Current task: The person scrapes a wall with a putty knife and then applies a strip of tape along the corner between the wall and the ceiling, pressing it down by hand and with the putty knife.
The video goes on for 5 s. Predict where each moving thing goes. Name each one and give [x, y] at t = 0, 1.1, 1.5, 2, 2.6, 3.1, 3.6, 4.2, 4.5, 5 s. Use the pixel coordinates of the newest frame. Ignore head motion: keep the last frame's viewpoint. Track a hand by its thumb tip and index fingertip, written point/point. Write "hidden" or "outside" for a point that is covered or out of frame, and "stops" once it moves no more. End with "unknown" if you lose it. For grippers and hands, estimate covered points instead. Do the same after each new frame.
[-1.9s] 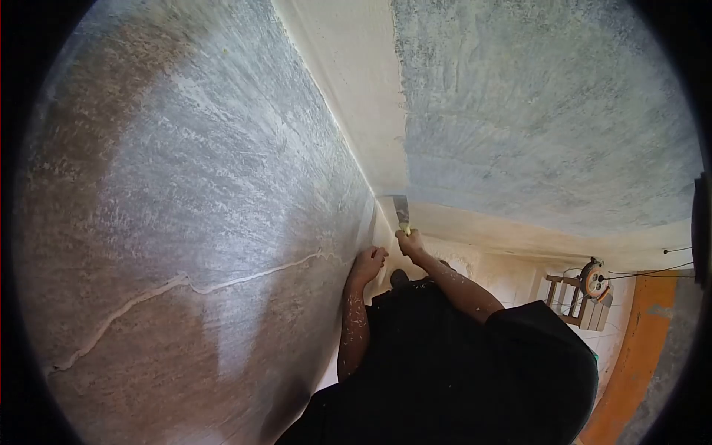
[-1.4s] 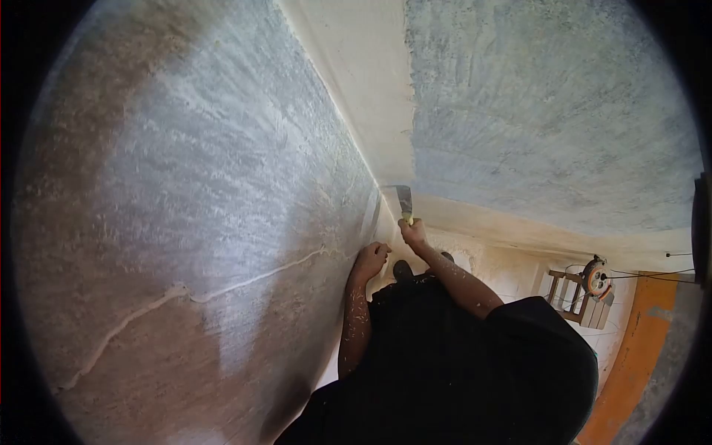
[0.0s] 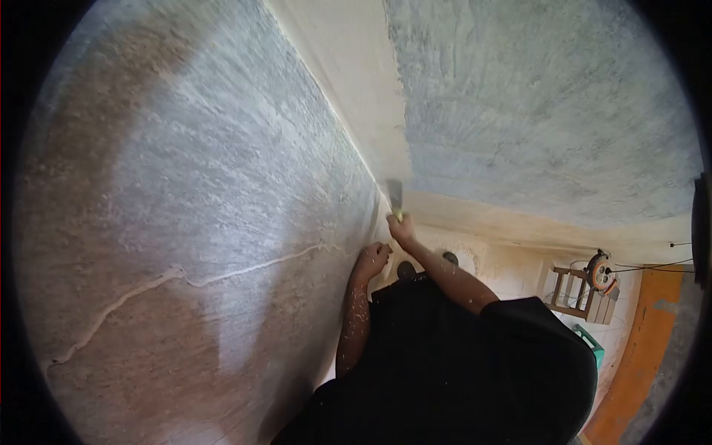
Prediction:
putty knife with yellow handle: [396, 200] [397, 202] [395, 198] [391, 197] [388, 197] [386, 189] [404, 204] [404, 201] [412, 209] [407, 202]
left hand: [388, 246]/[388, 253] [387, 245]/[386, 251] [386, 248]/[384, 253] [386, 248]/[386, 254] [386, 249]/[386, 254] [386, 246]/[388, 250] [387, 248]/[386, 253] [384, 252]/[384, 255] [377, 249]/[381, 250] [371, 251]/[377, 250]
right hand: [389, 214]/[390, 223] [389, 216]/[391, 224] [387, 213]/[389, 222] [385, 211]/[388, 221] [384, 213]/[387, 222] [376, 207]/[376, 215] [396, 219]/[399, 229] [396, 217]/[399, 228] [403, 224]/[407, 235] [395, 221]/[400, 231]

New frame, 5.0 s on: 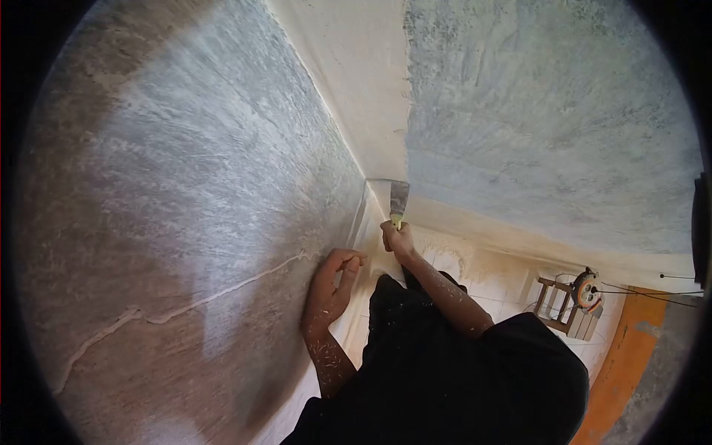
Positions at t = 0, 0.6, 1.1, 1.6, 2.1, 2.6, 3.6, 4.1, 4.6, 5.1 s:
putty knife with yellow handle: [398, 206] [400, 206] [406, 206] [412, 201] [412, 205] [411, 210] [391, 204] stops
right hand: [384, 224]/[388, 235] [387, 225]/[393, 236] [392, 225]/[396, 240] [400, 218]/[401, 232] [401, 223]/[404, 235] [401, 227]/[404, 239] [382, 225]/[384, 236] stops

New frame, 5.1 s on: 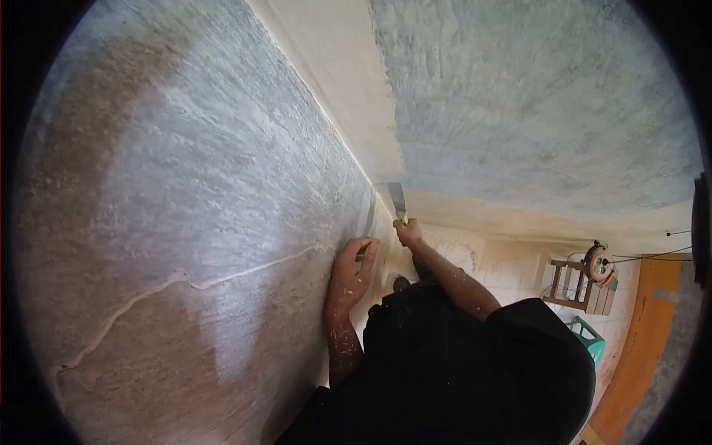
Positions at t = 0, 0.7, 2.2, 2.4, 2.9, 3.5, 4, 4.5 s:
putty knife with yellow handle: [398, 204] [387, 197] [382, 197] [380, 195] [388, 198] [400, 201] [402, 199] [396, 182]
right hand: [392, 218]/[397, 229] [383, 215]/[387, 227] [374, 215]/[377, 226] [374, 212]/[378, 224] [378, 212]/[380, 223] [391, 220]/[394, 229] [393, 216]/[399, 226] [387, 201]/[392, 213]

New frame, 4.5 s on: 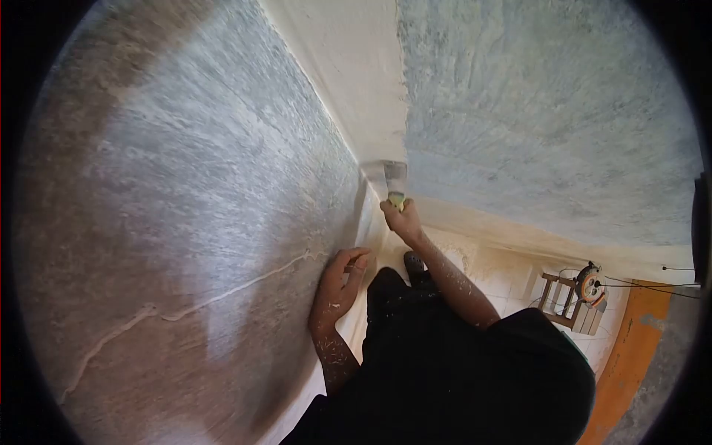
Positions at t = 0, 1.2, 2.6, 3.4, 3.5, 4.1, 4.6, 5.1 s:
putty knife with yellow handle: [396, 186] [401, 204] [403, 201] [401, 185] [403, 206] [399, 205] [397, 202] [389, 186]
right hand: [385, 205]/[389, 217] [387, 225]/[392, 239] [396, 223]/[400, 233] [394, 208]/[398, 218] [398, 216]/[398, 225] [386, 220]/[389, 231] [387, 217]/[390, 229] [376, 211]/[376, 222]

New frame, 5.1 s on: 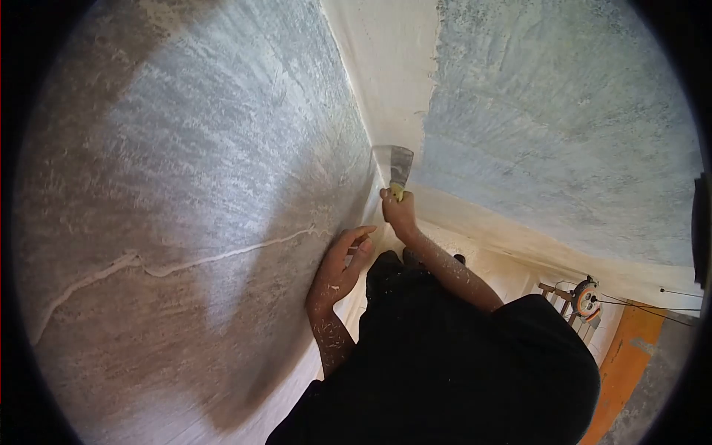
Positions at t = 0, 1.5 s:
putty knife with yellow handle: [399, 175] [416, 175]
right hand: [384, 198]/[383, 210] [400, 194]/[402, 209]

